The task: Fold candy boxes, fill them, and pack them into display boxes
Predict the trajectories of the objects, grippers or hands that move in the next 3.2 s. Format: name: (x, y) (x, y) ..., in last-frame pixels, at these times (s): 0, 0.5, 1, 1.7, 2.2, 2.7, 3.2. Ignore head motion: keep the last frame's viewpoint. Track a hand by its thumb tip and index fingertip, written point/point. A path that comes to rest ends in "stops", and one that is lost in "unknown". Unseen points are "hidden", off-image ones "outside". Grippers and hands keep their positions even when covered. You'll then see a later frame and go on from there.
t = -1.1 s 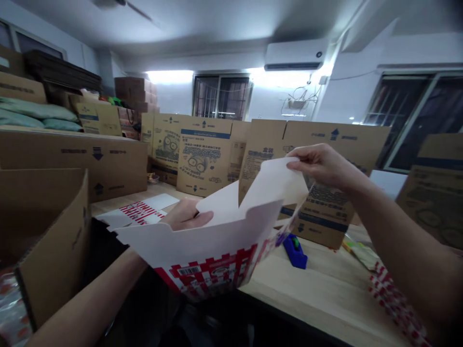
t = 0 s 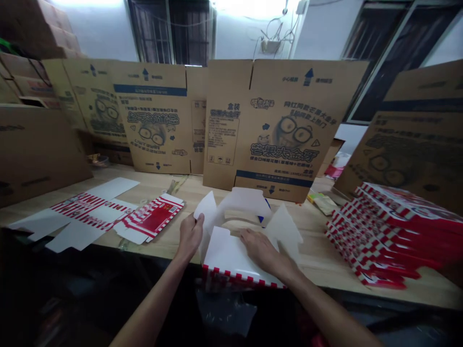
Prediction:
red-and-white striped display box: (242, 249) (251, 251) (256, 253) (254, 250) (250, 253) stops
left hand: (206, 214)/(206, 219) (227, 218)/(232, 214) unknown
right hand: (245, 235)/(240, 239) (250, 238)/(251, 234) (256, 240)/(257, 237) (287, 227)/(290, 208) (273, 215)/(268, 215) (252, 236)/(244, 217) (252, 236)/(244, 217)

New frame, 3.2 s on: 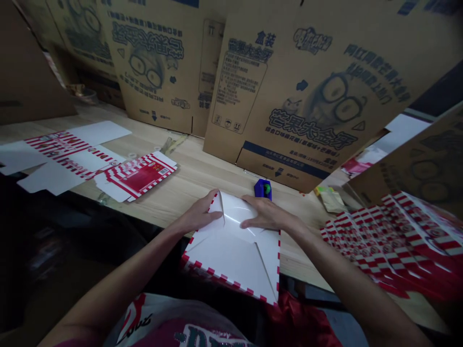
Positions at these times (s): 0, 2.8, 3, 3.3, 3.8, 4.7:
red-and-white striped display box: (237, 246) (310, 170) stops
bunch of red striped candy boxes: (430, 227) (430, 227) (430, 227) (437, 238) (453, 238) (289, 235)
left hand: (221, 212)/(221, 192) (315, 212)/(320, 193) (415, 202)/(392, 194) (441, 191)/(411, 202) (456, 202)/(433, 201) (276, 247)/(270, 211)
right hand: (242, 225)/(239, 201) outside/(442, 295) outside outside unknown

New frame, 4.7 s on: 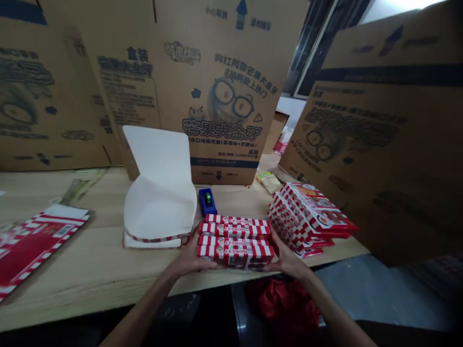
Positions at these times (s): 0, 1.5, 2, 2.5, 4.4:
red-and-white striped display box: (161, 212) (161, 212) (166, 216) (171, 215) (171, 215)
bunch of red striped candy boxes: (236, 241) hidden (152, 198) (146, 228) hidden
bunch of red striped candy boxes: (313, 212) (313, 212) (313, 212) (313, 212) (320, 205)
left hand: (217, 267)/(211, 224) (153, 257)/(139, 223) (127, 234)/(120, 216) (111, 251)/(141, 255) (311, 179)/(305, 181)

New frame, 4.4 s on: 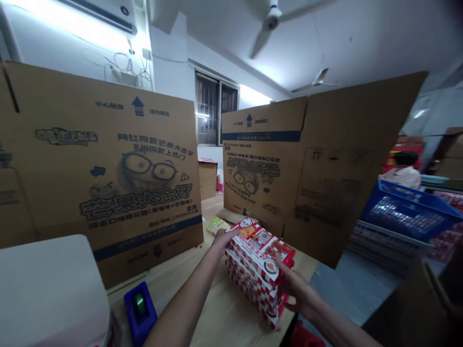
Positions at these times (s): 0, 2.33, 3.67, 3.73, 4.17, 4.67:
red-and-white striped display box: (54, 308) (54, 308) (54, 308) (54, 308) (54, 308) outside
bunch of red striped candy boxes: (259, 254) (172, 326) outside outside outside outside
left hand: (243, 228)/(240, 231) outside outside outside outside outside
right hand: (275, 262)/(279, 273) (196, 345)/(165, 279) outside outside/(8, 341) outside unknown

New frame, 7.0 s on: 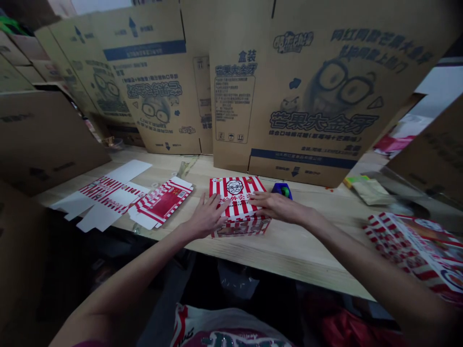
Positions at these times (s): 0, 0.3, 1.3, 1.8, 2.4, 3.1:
strip of clear tape: hidden hidden hidden (289, 204) (291, 216) hidden
right hand: (255, 213)/(244, 206) (253, 223)/(243, 210) (295, 199)/(294, 205) (288, 200)/(289, 205) (292, 218)/(290, 221) (231, 215)/(234, 213)

